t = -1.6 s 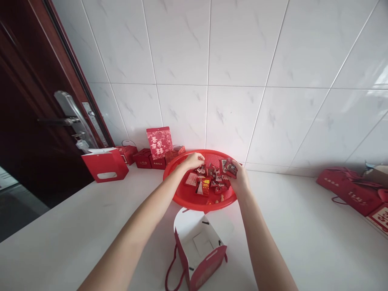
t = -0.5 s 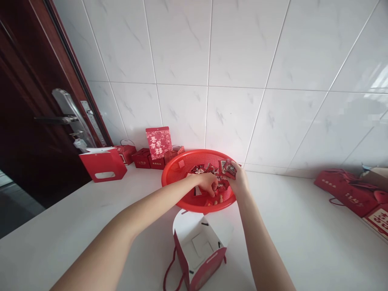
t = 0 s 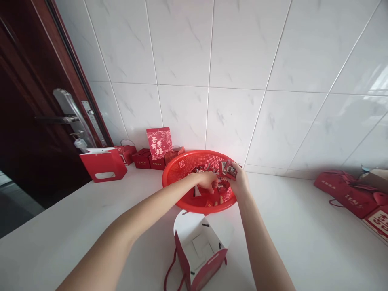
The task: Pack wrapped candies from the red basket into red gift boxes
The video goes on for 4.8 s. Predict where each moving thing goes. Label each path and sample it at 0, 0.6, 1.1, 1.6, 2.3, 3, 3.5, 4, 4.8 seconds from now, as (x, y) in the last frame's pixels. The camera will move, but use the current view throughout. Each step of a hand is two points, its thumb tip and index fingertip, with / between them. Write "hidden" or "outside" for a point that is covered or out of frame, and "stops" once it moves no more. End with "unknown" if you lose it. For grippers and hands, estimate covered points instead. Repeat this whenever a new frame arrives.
red gift box with cord handles and round gold emblem: (200, 252) (200, 252) (200, 252) (200, 252) (200, 252) (201, 258) stops
bunch of red wrapped candy packets: (229, 171) (228, 172) (228, 178) (222, 182) (208, 214) (200, 225) (193, 255) stops
small red wrapped candy: (218, 186) (209, 171) (212, 179) (213, 178) hidden hidden hidden hidden hidden
left hand: (212, 194)/(213, 190) (212, 178)/(213, 169) (210, 183)/(212, 176) (214, 175)/(216, 177) (191, 204)/(189, 209) (172, 251)/(187, 220) (173, 248)/(182, 223) (173, 248)/(180, 223) (175, 249)/(188, 219)
right hand: (230, 163)/(230, 163) (226, 160)/(227, 163) (228, 164)/(227, 165) (218, 171)/(218, 172) (206, 205)/(212, 207) (204, 216)/(200, 224) (195, 220)/(190, 224) (204, 215)/(199, 212) (207, 233)/(196, 243)

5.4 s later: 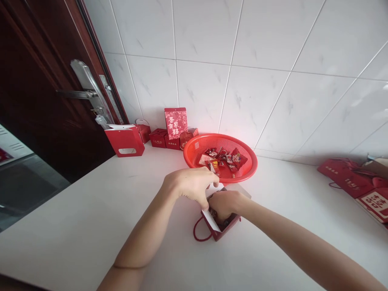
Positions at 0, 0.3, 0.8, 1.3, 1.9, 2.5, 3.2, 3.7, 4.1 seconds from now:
left hand: (207, 213)/(216, 190) (206, 216)/(217, 191) (208, 214)/(216, 192) (208, 215)/(216, 197) (215, 213)/(218, 193) (215, 209)/(220, 188) (210, 184)/(200, 190) (200, 190)/(202, 203) (216, 215)/(218, 197)
right hand: (221, 221)/(220, 216) (229, 216)/(223, 219) (232, 208)/(222, 214) (226, 212)/(229, 212) (249, 200)/(251, 210) (236, 219)/(239, 229) (236, 220)/(246, 211) (231, 244)/(229, 215) (230, 259)/(227, 224)

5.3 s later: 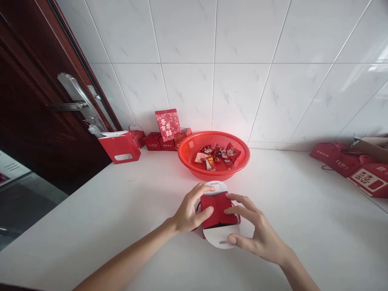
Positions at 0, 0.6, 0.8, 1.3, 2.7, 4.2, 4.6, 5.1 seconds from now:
red gift box with cord handles and round gold emblem: (218, 216) (217, 215) (216, 215) (217, 217) (221, 213) (230, 202) (239, 202) (248, 196)
left hand: (214, 208)/(216, 192) (213, 205)/(210, 181) (216, 206)/(211, 182) (219, 210)/(214, 185) (221, 210)/(219, 198) (232, 175)/(238, 165) (239, 172)/(244, 165) (247, 195)/(243, 173)
right hand: (226, 239)/(222, 215) (231, 232)/(225, 212) (229, 233)/(224, 218) (228, 213)/(225, 211) (226, 196)/(228, 200) (235, 184)/(236, 186) (241, 177)/(241, 180) (247, 172)/(248, 174)

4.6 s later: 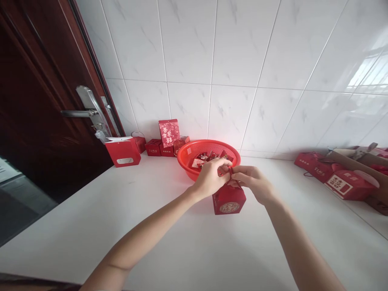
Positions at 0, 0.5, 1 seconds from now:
red gift box with cord handles and round gold emblem: (229, 198) (237, 194) (241, 199)
left hand: (230, 173)/(234, 167) (236, 194)/(233, 176) (240, 196)/(236, 187)
right hand: (230, 176)/(230, 179) (236, 173)/(237, 175) (244, 180)/(246, 179)

